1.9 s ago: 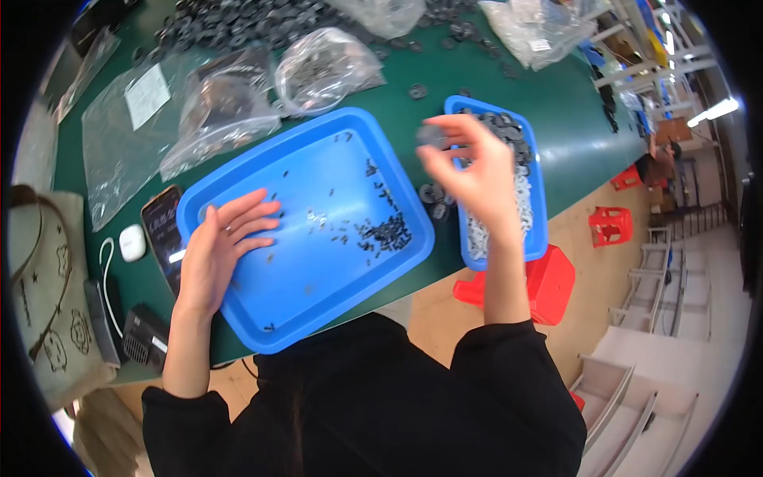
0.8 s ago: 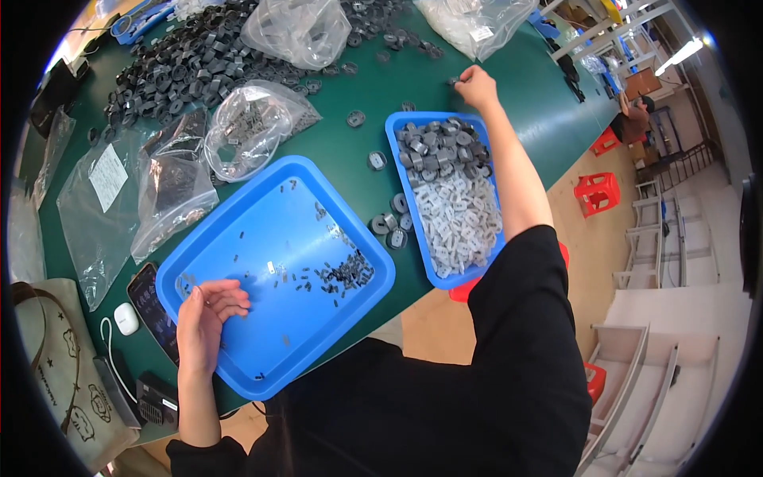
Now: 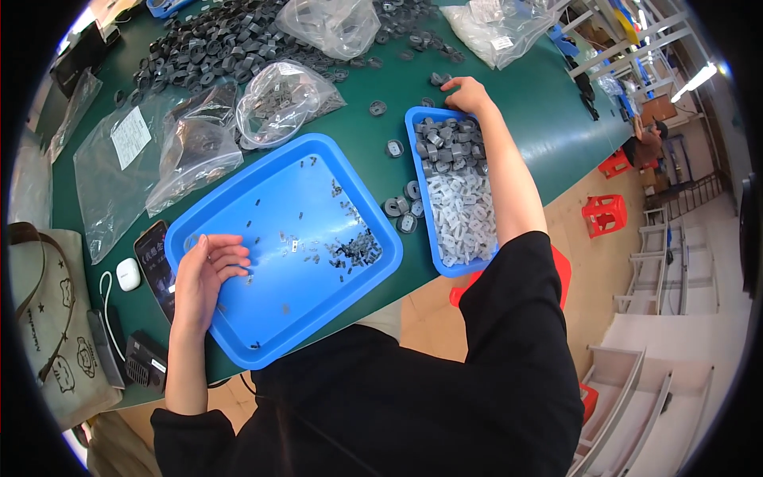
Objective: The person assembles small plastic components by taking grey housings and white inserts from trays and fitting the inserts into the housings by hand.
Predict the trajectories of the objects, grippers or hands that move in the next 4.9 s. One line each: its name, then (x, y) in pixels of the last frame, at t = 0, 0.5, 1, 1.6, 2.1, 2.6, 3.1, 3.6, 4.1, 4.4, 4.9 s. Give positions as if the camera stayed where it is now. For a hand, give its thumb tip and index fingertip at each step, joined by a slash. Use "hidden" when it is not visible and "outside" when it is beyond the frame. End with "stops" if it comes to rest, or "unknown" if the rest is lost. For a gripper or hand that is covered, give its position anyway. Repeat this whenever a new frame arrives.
grey round plastic housing: (439, 80) (443, 81) (462, 126) (490, 212) (397, 197) (247, 210) (222, 238) (227, 230) (216, 235) (211, 232) (206, 231)
small white plastic insert: hidden hidden hidden (473, 210) (369, 216) (217, 229) (223, 225) (227, 216) (219, 225) (220, 219) (218, 218)
left hand: (202, 234)/(237, 241) (204, 233)/(239, 239) (205, 232)/(240, 240) (203, 238)/(237, 244) (226, 240)/(255, 240) (203, 231)/(226, 218) (212, 236)/(228, 217) (230, 248)/(229, 215) (226, 248)/(207, 220) (222, 248)/(201, 214) (218, 247)/(197, 218)
right hand: (440, 101)/(444, 94) (441, 90)/(441, 75) (476, 66)/(471, 76) (473, 217)/(479, 208) (353, 188)/(351, 181) (249, 230)/(221, 203) (237, 230)/(218, 217) (233, 220)/(220, 204) (231, 225)/(216, 208) stops

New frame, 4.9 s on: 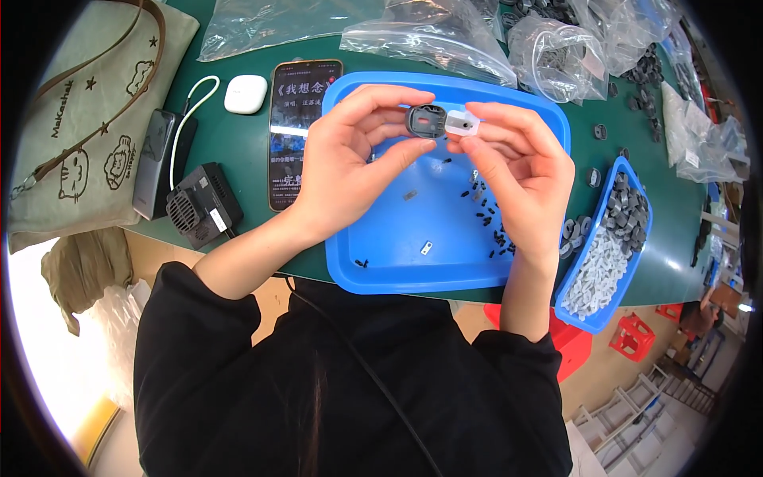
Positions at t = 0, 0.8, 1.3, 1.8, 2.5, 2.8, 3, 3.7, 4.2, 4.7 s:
grey round plastic housing: (426, 120) (433, 125) (429, 130) (430, 129) (432, 131) (443, 140) (449, 149) (449, 151) (435, 133) (442, 150)
small white plastic insert: (461, 122) (481, 122) (484, 132) (485, 128) (473, 130) (469, 139) (456, 147) (454, 145) hidden hidden
left hand: (425, 147)/(426, 98) (426, 151)/(435, 103) (426, 156)/(429, 106) (430, 156)/(430, 106) (430, 158)/(432, 107) (434, 162)/(449, 111) (435, 165)/(453, 118) (435, 158)/(455, 140) (422, 136)/(429, 127) (427, 156)/(430, 153)
right hand: (469, 143)/(471, 108) (491, 134)/(490, 109) (488, 144)/(485, 105) (490, 146)/(478, 116) (476, 147)/(472, 109) (472, 149)/(481, 122) (470, 158)/(475, 138) (456, 160)/(470, 131) (438, 149)/(438, 138) (440, 152)/(452, 162)

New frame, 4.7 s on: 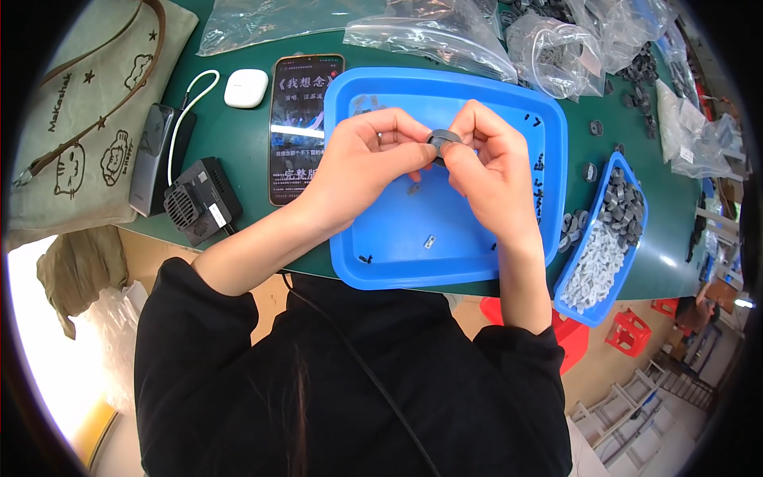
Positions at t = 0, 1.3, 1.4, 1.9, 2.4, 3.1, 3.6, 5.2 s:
grey round plastic housing: (444, 143) (441, 126) (435, 131) (449, 162) (459, 167) (459, 181) (461, 184) hidden
left hand: (429, 149)/(432, 146) (421, 134)/(428, 117) (418, 127)/(432, 109) (430, 139)/(452, 151) (436, 153)/(454, 162) (444, 169)/(453, 178) (449, 177)/(454, 186) (423, 162)/(436, 161)
right hand: (442, 145)/(454, 155) (436, 147)/(454, 131) (439, 153)/(451, 126) (440, 175)/(462, 154) (453, 178)/(458, 153) (463, 189)/(461, 173) (465, 196)/(463, 175) (622, 140)/(625, 139)

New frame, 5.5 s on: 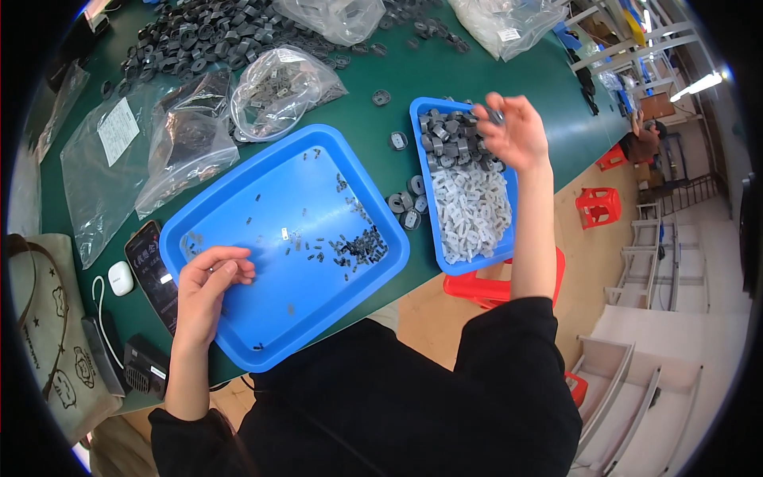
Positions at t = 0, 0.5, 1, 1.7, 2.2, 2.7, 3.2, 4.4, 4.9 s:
grey round plastic housing: (495, 117) (484, 148) (473, 175) (378, 196) (260, 229) (234, 227) (224, 248) (216, 247) (228, 261)
small white plastic insert: hidden hidden (458, 170) (346, 197) (219, 237) (214, 234) (220, 230) (238, 217) (220, 250)
left hand: (233, 264)/(246, 253) (235, 261)/(249, 251) (233, 263)/(247, 254) (221, 255)/(235, 240) (209, 249)/(223, 232) (198, 244)/(214, 231) (202, 248)/(220, 223) (186, 230)/(226, 229) (201, 239)/(230, 245)
right hand: (508, 102)/(491, 100) (474, 175)/(481, 170) (457, 171)/(472, 171) (235, 264)/(244, 249) (227, 241)/(229, 237) (245, 230)/(218, 219) (237, 235)/(208, 207) (237, 228)/(237, 209) (235, 256)/(224, 247)

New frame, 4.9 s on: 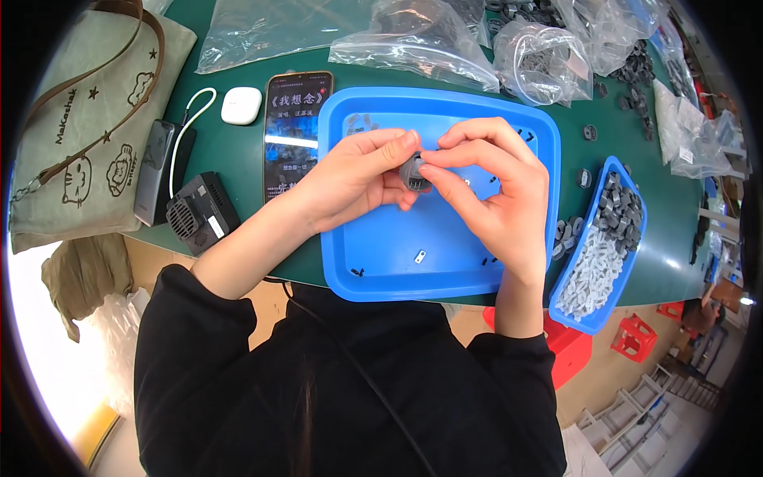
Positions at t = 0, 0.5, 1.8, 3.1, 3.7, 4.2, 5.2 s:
grey round plastic housing: (416, 173) (414, 141) (421, 154) hidden hidden hidden hidden
grey round plastic housing: hidden hidden hidden hidden (623, 288) (628, 287) (419, 154)
small white plastic insert: hidden hidden hidden hidden hidden (614, 280) (546, 204)
left hand: (405, 130)/(427, 158) (393, 118)/(418, 120) (406, 145)/(428, 149) (398, 146)/(424, 153) (402, 154)/(421, 159) (404, 159)/(423, 163) (401, 134)/(437, 142)
right hand: (434, 175)/(436, 158) (432, 164)/(417, 129) (420, 176)/(428, 131) (647, 232)/(650, 224) (612, 283)/(618, 280) (617, 285)/(620, 282) (433, 170)/(421, 137)

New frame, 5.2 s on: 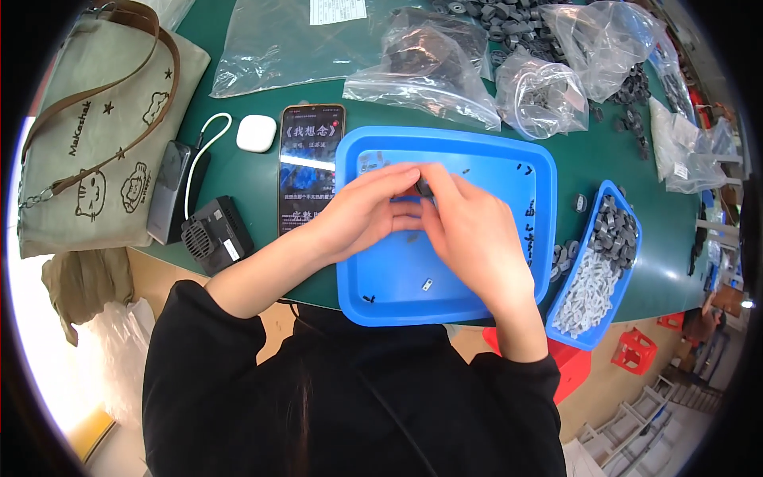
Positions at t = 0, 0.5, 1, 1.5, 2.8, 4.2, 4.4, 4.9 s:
grey round plastic housing: (423, 187) (418, 165) (421, 170) (426, 174) (413, 203) (422, 197) (419, 197) (419, 190)
small white plastic insert: (540, 230) (446, 161) (446, 164) (439, 176) (426, 189) (440, 186) (422, 194) (420, 189)
left hand: (407, 169)/(440, 174) (404, 162)/(426, 161) (407, 169)/(425, 161) (407, 175)/(422, 156) (407, 168)/(429, 174) stops
right hand: (436, 202)/(425, 172) (454, 170)/(447, 147) (457, 173)/(452, 147) (449, 192)/(446, 160) (440, 197)/(433, 174) (451, 199)/(452, 177) (439, 198)/(441, 186) (438, 195)/(441, 183)

